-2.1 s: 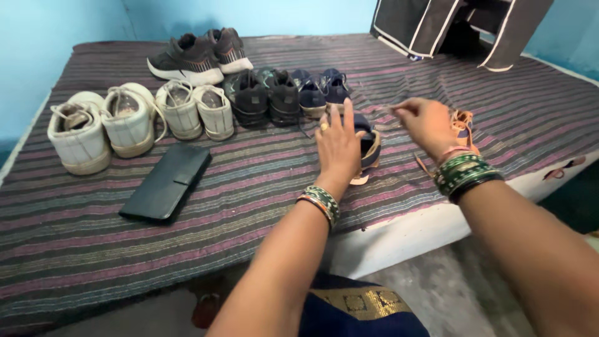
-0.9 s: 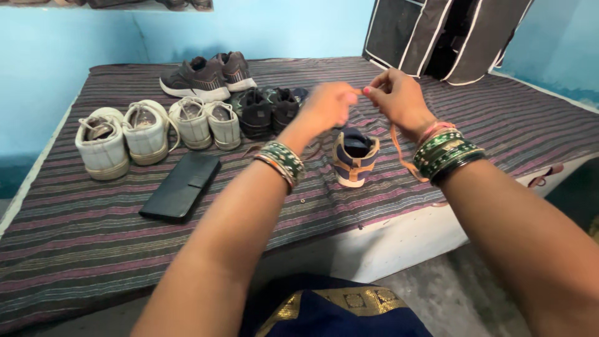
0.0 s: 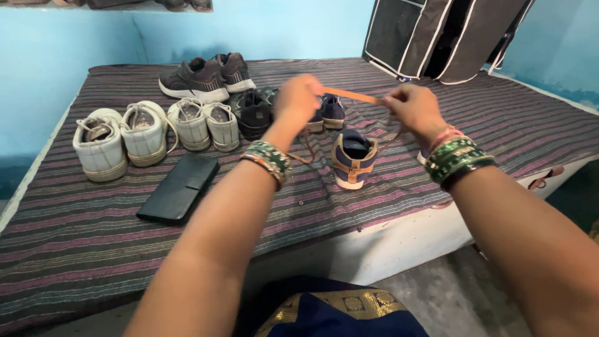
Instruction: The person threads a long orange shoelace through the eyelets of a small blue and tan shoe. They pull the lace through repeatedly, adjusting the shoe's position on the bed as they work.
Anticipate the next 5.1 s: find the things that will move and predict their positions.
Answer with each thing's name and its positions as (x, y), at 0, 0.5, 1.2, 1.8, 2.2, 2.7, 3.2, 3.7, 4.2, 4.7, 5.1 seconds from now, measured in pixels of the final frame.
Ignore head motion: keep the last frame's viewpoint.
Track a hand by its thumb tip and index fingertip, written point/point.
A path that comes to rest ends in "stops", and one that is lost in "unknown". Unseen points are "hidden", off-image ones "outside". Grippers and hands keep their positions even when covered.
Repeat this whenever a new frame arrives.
long orange shoelace: (351, 95) (262, 152) (271, 155) (276, 154) (276, 153) (278, 154) (278, 154) (284, 156) (280, 157) stops
left hand: (311, 88)/(317, 92) (343, 117)/(345, 104) (334, 136)/(337, 134) (342, 131)/(344, 132) (344, 128)/(345, 132) (361, 133)/(357, 127) (359, 138)/(361, 133) (344, 145)/(346, 139) (345, 149)/(349, 141) (343, 148)/(345, 142) (345, 146)/(345, 138)
right hand: (386, 100)/(389, 101) (353, 112)/(351, 111) (352, 136)/(352, 140) (358, 139)/(356, 141) (358, 139)/(355, 141) (362, 140)/(358, 140) (368, 142)/(366, 144) (442, 126)/(446, 127) (406, 105)/(399, 111) (351, 147)/(355, 145) (353, 139)/(356, 141)

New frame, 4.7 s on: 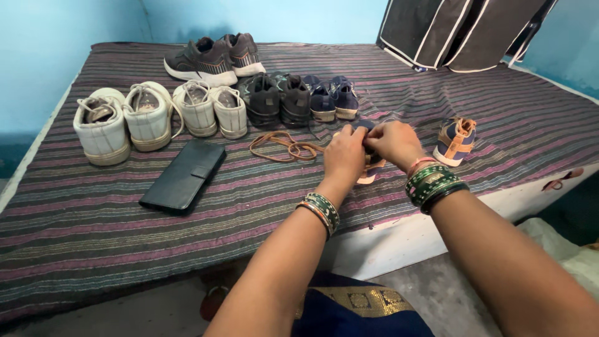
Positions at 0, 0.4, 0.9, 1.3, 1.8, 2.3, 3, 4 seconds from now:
long orange shoelace: (287, 148) (287, 148) (303, 133) (307, 148) (299, 147) (277, 143) (285, 144) (284, 143)
left hand: (359, 142)/(362, 136) (362, 140)/(362, 132) (275, 117)/(278, 116) (287, 124)/(284, 117) (283, 121)/(282, 121) (323, 124)/(326, 124) (344, 110)/(346, 111) (352, 116)/(354, 116)
right hand: (368, 141)/(372, 139) (370, 134)/(373, 135) (380, 131)/(382, 138) (357, 131)/(365, 134) (368, 135)/(372, 136) (366, 125)/(366, 131) (369, 132)/(366, 121) (364, 133)/(365, 118)

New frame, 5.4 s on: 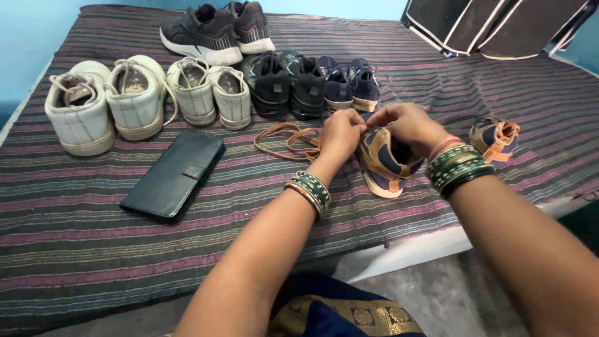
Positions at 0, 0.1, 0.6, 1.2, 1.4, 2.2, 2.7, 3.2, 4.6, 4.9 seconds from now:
small blue and tan shoe: (387, 161) (384, 162) (386, 167) (392, 163) (392, 165) (387, 163) (393, 161) (374, 175) (370, 183) (374, 178)
long orange shoelace: (289, 142) (290, 141) (290, 143) (294, 145) (293, 147) (292, 144) (294, 146) (298, 144) (321, 144) (315, 142)
left hand: (364, 127)/(361, 125) (365, 126)/(361, 125) (379, 120)/(371, 122) (368, 125)/(366, 121) (381, 130)/(375, 126) (356, 127)/(355, 124) (357, 128)/(353, 129) (378, 125)/(370, 121) (384, 165)/(386, 154) (390, 139)/(391, 137)
right hand: (382, 132)/(373, 125) (372, 128)/(374, 117) (379, 124)/(377, 113) (495, 99)/(496, 101) (414, 110)/(407, 110) (450, 103)/(452, 107) (447, 97)/(443, 94) (386, 134)/(388, 130) (391, 156)/(392, 146) (405, 158)/(409, 151)

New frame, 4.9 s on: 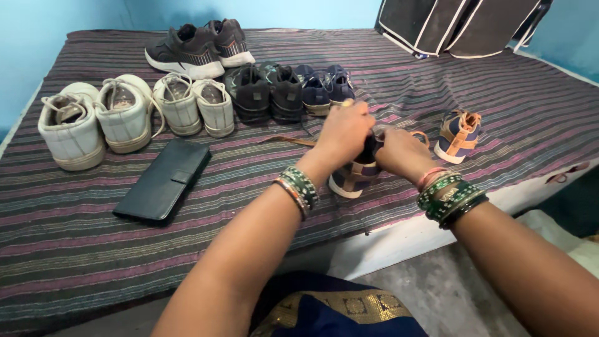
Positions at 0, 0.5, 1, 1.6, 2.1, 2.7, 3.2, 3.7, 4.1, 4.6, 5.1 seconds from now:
long orange shoelace: (299, 141) (423, 141) (376, 139) (375, 138) (372, 140) (384, 126) (391, 170) (392, 166) (399, 166) (410, 161) (391, 88)
left hand: (366, 132)/(367, 131) (351, 155)/(353, 154) (362, 153)/(358, 138) (355, 135)/(356, 132) (352, 158)/(353, 154) (352, 141)/(352, 111) (341, 138)/(349, 110) (344, 143)/(348, 113) (344, 141)/(357, 122) (348, 143)/(359, 126) (345, 141)/(352, 114)
right hand: (382, 149)/(386, 143) (388, 148)/(387, 136) (377, 147)/(375, 132) (382, 149)/(375, 136) (379, 149)/(372, 137) (386, 123)/(383, 121) (363, 139)/(345, 123) (368, 133)/(368, 131) (386, 119)/(375, 125) (380, 180)/(378, 173) (405, 8)/(410, 9)

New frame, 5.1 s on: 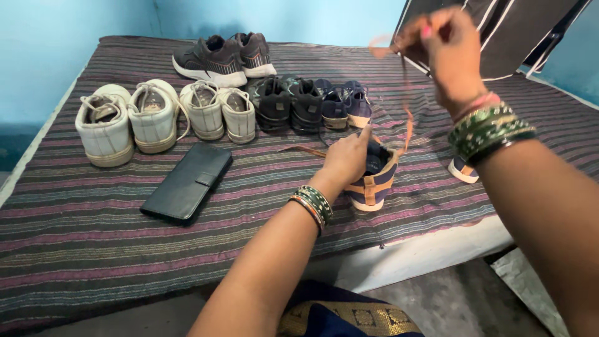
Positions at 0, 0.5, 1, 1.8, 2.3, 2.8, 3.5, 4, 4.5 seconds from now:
small blue and tan shoe: (373, 176) (373, 173) (376, 177) (376, 173) (385, 175) (387, 175) stops
long orange shoelace: (407, 103) (373, 124) (370, 126) (312, 149) (330, 140) (333, 142) (405, 152) (402, 141) (422, 151)
left hand: (359, 152)/(366, 126) (362, 153)/(361, 128) (372, 136)/(368, 129) (385, 113)/(385, 117) (381, 141)/(379, 143) (386, 141)/(387, 138) (388, 147)/(390, 147) stops
right hand: (425, 31)/(429, 32) (384, 115)/(383, 111) (373, 128)/(368, 130) (401, 146)/(396, 138) (406, 152)/(396, 141) (397, 150)/(389, 145) (473, 142)/(470, 139) (401, 145)/(399, 141) (452, 160)/(461, 154)

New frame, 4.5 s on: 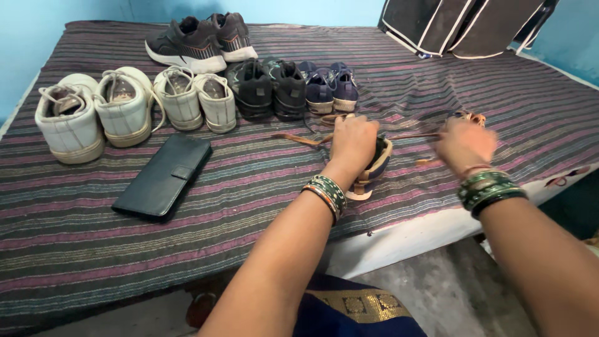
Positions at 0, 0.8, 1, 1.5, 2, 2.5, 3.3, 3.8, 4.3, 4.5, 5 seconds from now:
small blue and tan shoe: (374, 165) (373, 165) (373, 164) (362, 167) (362, 165) (364, 163) (361, 164) (357, 163) (361, 164) (361, 165) (370, 181)
long orange shoelace: (407, 137) (405, 133) (425, 138) (364, 132) (365, 131) (374, 128) (313, 122) (315, 129) (308, 124) (307, 122) (288, 71)
left hand: (369, 133)/(372, 134) (367, 132)/(370, 133) (370, 135)/(373, 134) (344, 119)/(348, 105) (342, 127)/(338, 126) (331, 119)/(322, 115) (231, 95)/(228, 90) (293, 123)/(292, 127) (242, 101)/(229, 102) (207, 78)/(201, 80) outside
right hand: (438, 145)/(447, 138) (436, 133)/(435, 134) (476, 139)/(479, 136) (378, 132)/(380, 129) (383, 141)/(379, 137) (397, 131)/(410, 123) (392, 139)/(397, 123) (393, 144)/(396, 129) (399, 132)/(410, 132) (433, 118)/(447, 118) (515, 25)/(521, 28)

